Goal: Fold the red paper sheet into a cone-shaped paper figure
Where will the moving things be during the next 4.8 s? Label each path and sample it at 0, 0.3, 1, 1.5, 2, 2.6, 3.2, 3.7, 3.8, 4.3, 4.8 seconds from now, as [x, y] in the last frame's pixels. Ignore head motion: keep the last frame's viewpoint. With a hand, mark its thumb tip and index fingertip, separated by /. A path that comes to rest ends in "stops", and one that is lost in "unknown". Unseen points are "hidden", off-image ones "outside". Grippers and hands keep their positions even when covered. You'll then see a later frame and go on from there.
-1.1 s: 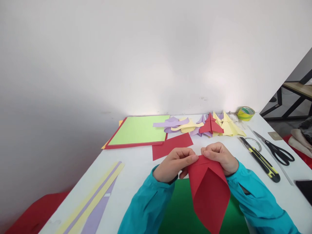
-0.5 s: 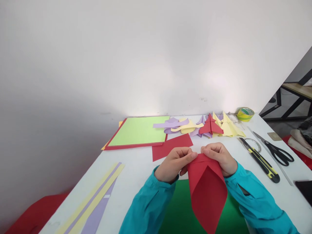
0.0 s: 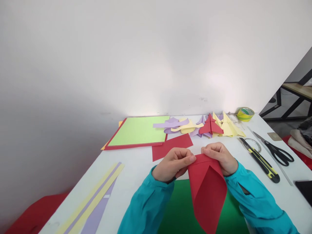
curled red paper sheet: [207, 189] [206, 186] [205, 179] [202, 177] [202, 179] [218, 195] [222, 184] [221, 184] [219, 187] [214, 187] [221, 197]
left hand: [197, 156]/[188, 168] [201, 160]/[193, 169] [199, 160]/[194, 165] [198, 159]/[192, 166] [199, 161]/[186, 168] [206, 172]/[201, 176] [209, 168]/[204, 175] [209, 166]/[203, 177] [207, 166]/[202, 177] [212, 172]/[205, 179] [214, 174]/[206, 179]
right hand: [203, 150]/[207, 159] [201, 152]/[208, 163] [198, 155]/[206, 163] [202, 146]/[202, 160] [198, 153]/[204, 160] [204, 164]/[204, 169] [208, 160]/[214, 166] [208, 158]/[212, 166] [210, 156]/[210, 165] [206, 166]/[212, 171] [207, 162]/[212, 170]

